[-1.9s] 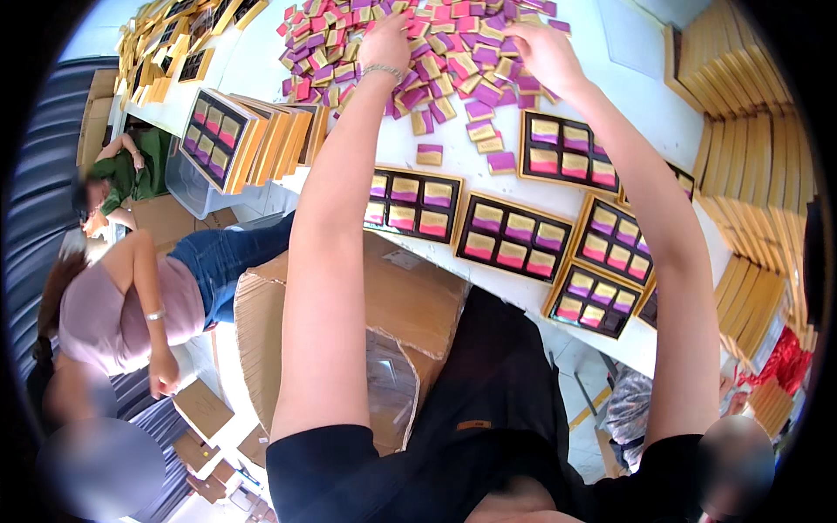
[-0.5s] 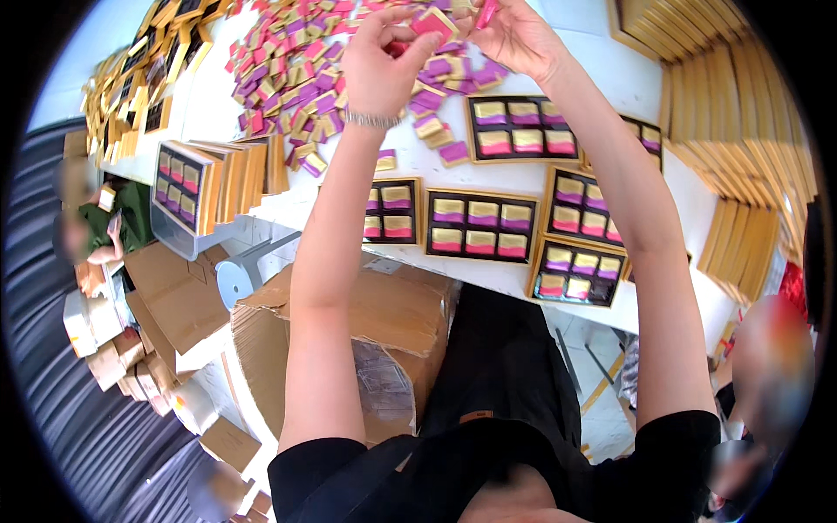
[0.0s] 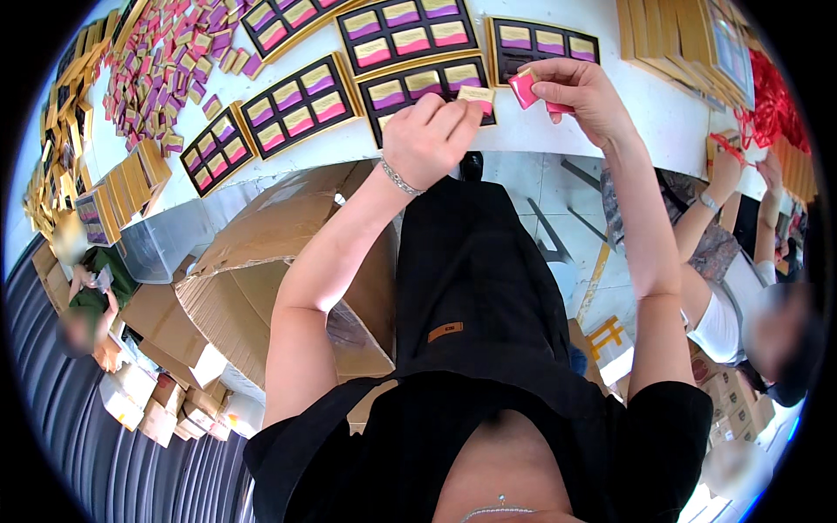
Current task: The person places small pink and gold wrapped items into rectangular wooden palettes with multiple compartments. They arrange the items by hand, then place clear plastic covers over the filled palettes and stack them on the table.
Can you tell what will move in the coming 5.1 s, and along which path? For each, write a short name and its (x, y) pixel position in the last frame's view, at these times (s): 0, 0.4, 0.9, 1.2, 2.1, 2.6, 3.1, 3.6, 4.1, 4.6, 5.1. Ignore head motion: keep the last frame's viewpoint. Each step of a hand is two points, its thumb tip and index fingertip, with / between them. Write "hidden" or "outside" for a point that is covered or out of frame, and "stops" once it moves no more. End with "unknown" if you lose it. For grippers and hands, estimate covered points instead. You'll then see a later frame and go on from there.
pink and gold wrapped piece: (523, 89) (525, 75) (499, 75) (519, 60) (509, 65) (509, 67) (509, 68) (508, 69) hidden hidden hidden
pink and gold wrapped piece: hidden hidden (579, 108) (613, 98) (602, 92) (550, 67) (549, 72) (552, 75) hidden hidden hidden
pink and gold wrapped piece: (558, 106) (562, 99) (606, 136) (614, 130) (630, 119) (635, 121) (642, 123) (586, 80) (585, 80) (585, 80) hidden
left hand: (463, 122)/(477, 109) (461, 129)/(469, 118) (497, 84)/(497, 60) (506, 69)/(527, 60) (500, 72)/(509, 62) (526, 70)/(534, 63) (536, 96)/(548, 74) (536, 96)/(548, 73) (498, 101)/(506, 58) (301, 70)/(251, 10) (285, 63)/(232, 13)
right hand: (531, 83)/(520, 70) (537, 77)/(529, 65) (590, 107)/(585, 97) (620, 109)/(617, 100) (613, 111)/(623, 94) (594, 88)/(584, 60) (644, 125)/(639, 99) (582, 88)/(580, 76) (566, 98)/(579, 62) unknown

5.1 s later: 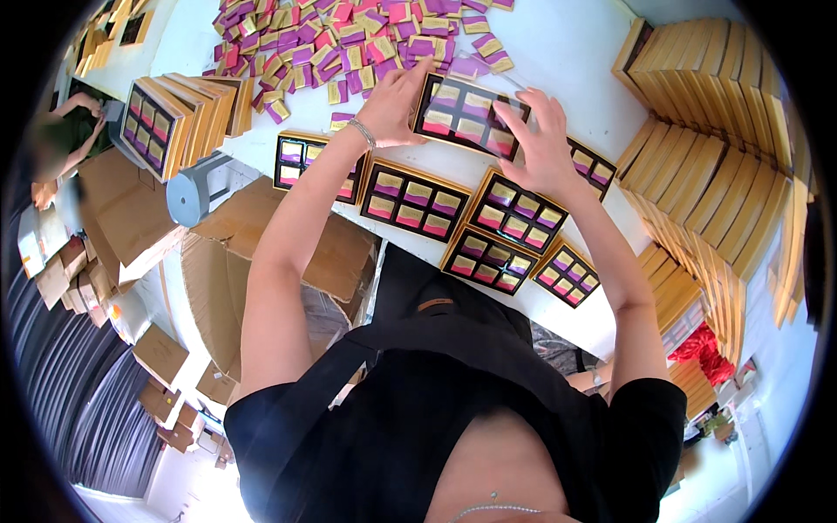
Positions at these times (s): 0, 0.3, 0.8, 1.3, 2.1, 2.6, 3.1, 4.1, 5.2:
clear plastic cover: (473, 115) (459, 105) (474, 114) (461, 111) (474, 105) stops
left hand: (425, 135)/(432, 55) (424, 138)/(416, 50) (441, 102)/(433, 101) (419, 84)/(414, 76) (280, 274)/(262, 268) (358, 252)/(339, 226) (354, 244)/(339, 218) (355, 239)/(346, 229) (343, 260)/(332, 248)
right hand: (504, 158)/(495, 106) (490, 157)/(469, 118) (502, 166)/(494, 84) (483, 149)/(474, 87) (498, 118)/(488, 70) (419, 297)/(406, 269) (411, 297)/(396, 274) (360, 262)/(342, 245) (375, 242)/(380, 240)

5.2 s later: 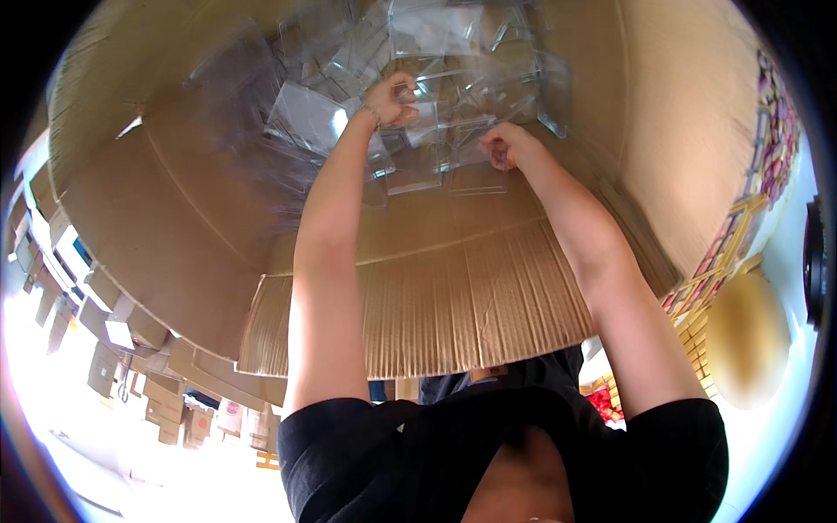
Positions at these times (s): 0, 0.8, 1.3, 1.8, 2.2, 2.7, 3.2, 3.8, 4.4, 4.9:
gold six-compartment palette: (706, 280) (706, 280) (706, 280) (706, 280) (706, 280) (706, 280) (706, 280) (706, 272) (714, 272) (709, 263)
bunch of clear plastic covers: (432, 46) (794, 175) (798, 205) stops
clear plastic cover: (473, 157) (751, 248) (750, 287) (729, 296) (738, 223) (739, 246) (704, 275) (705, 271) (715, 271) (709, 263)
right hand: (479, 135)/(482, 138) (742, 277)/(741, 262) (755, 298)/(746, 275) (711, 290)/(745, 290) (709, 245)/(749, 232) (721, 265)/(753, 258) (687, 292)/(722, 284) (691, 287)/(727, 284) (691, 288)/(727, 284) (689, 273)/(718, 270)

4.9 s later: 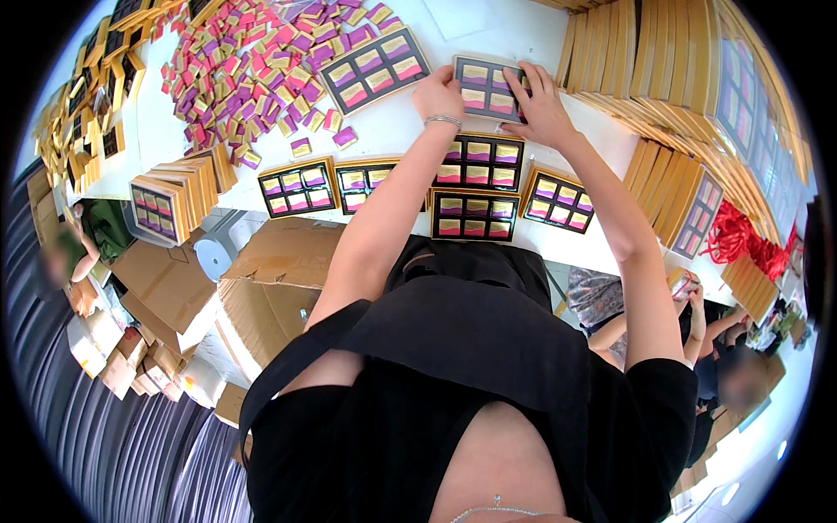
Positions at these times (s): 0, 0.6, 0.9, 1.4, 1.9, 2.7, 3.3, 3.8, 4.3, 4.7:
gold six-compartment palette: (375, 71) (375, 71) (375, 71) (375, 71) (375, 71) (375, 71) (378, 61) (380, 52) (684, 284) hidden
gold six-compartment palette: (493, 90) (370, 62) (362, 69) (362, 69) (362, 69) (362, 69) (372, 65) (382, 62) (691, 284) hidden
gold six-compartment palette: (297, 187) (297, 187) (297, 187) (297, 187) (297, 187) (306, 179) (336, 81) (383, 77) (710, 319) (724, 241)
clear plastic cover: (493, 90) (370, 62) (362, 69) (362, 69) (362, 69) (362, 69) hidden hidden hidden hidden
clear plastic cover: hidden hidden (427, 114) (290, 269) (273, 219) (297, 186) (328, 86) (383, 77) (712, 327) (724, 241)
left hand: (459, 83)/(448, 70) (362, 72)/(310, 61) (341, 151)/(345, 117) (293, 252)/(307, 254) (224, 232)/(246, 181) (281, 189)/(279, 185) (311, 131)/(312, 130) (359, 85)/(349, 64) (716, 252)/(705, 185) (692, 205)/(672, 157)
right hand: (507, 122)/(506, 69) (444, 24)/outside (473, 143)/(460, 93) (329, 241)/(280, 266) (285, 183)/(291, 187) (325, 205)/(284, 170) (368, 111)/(311, 72) (417, 73)/(439, 55) (688, 336)/(701, 314) (713, 264)/(701, 254)

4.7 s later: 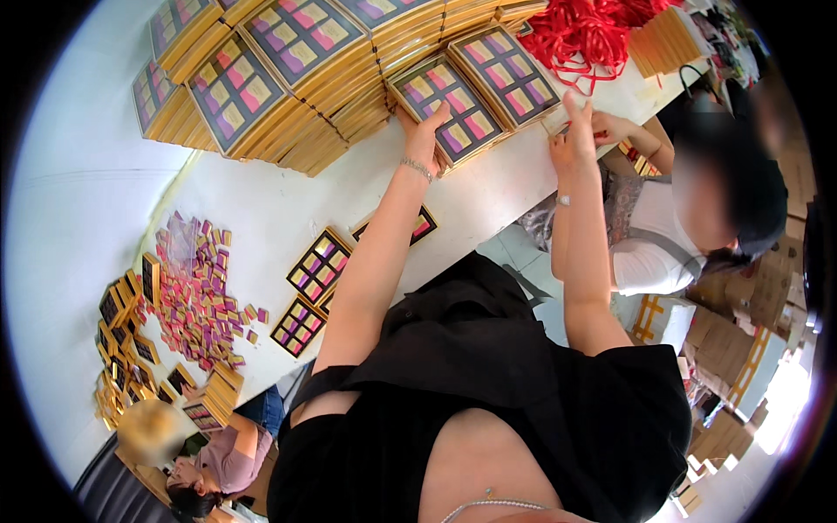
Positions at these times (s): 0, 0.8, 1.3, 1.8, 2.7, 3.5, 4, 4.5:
stack of filled gold palettes: (213, 400) (213, 400) (214, 395) (221, 311) (382, 148) (396, 150) (408, 126) (406, 141)
left hand: (447, 100)/(413, 94) (239, 399)/(248, 398) (227, 420)/(218, 397) (225, 346)/(230, 317) (350, 169)/(372, 151) (351, 163)/(368, 147) (389, 140)/(372, 135) (183, 244)/(182, 254)
right hand: (558, 89)/(561, 94) (251, 289)/(236, 263) (190, 392)/(205, 394) (195, 285)/(209, 290) (407, 105)/(383, 119) (427, 109)/(408, 120) (399, 163)/(393, 125) (286, 243)/(255, 227)

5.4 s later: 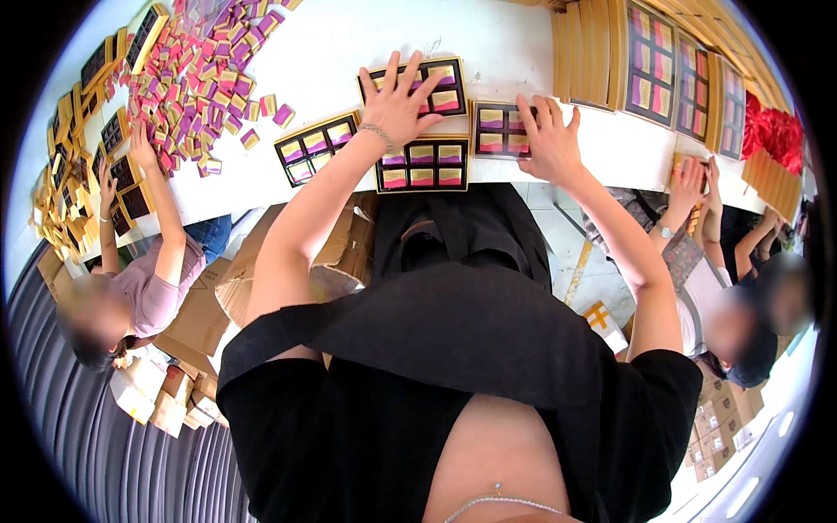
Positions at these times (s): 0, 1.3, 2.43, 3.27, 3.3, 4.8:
gold six-compartment palette: (513, 131) (667, 66) (671, 92) stops
clear plastic cover: (513, 131) (667, 66) (671, 92) stops
clear plastic cover: hidden hidden (242, 197) (305, 152) stops
left hand: (440, 114)/(442, 71) (303, 99)/(280, 83) (224, 179)/(203, 148) (256, 249)/(223, 214) (260, 261)/(235, 231) (349, 186)/(351, 176)
right hand: (527, 160)/(520, 100) (602, 71)/(658, 50) (284, 226)/(261, 165) (350, 157)/(307, 123) (349, 156)/(306, 123) (437, 200)/(411, 153)

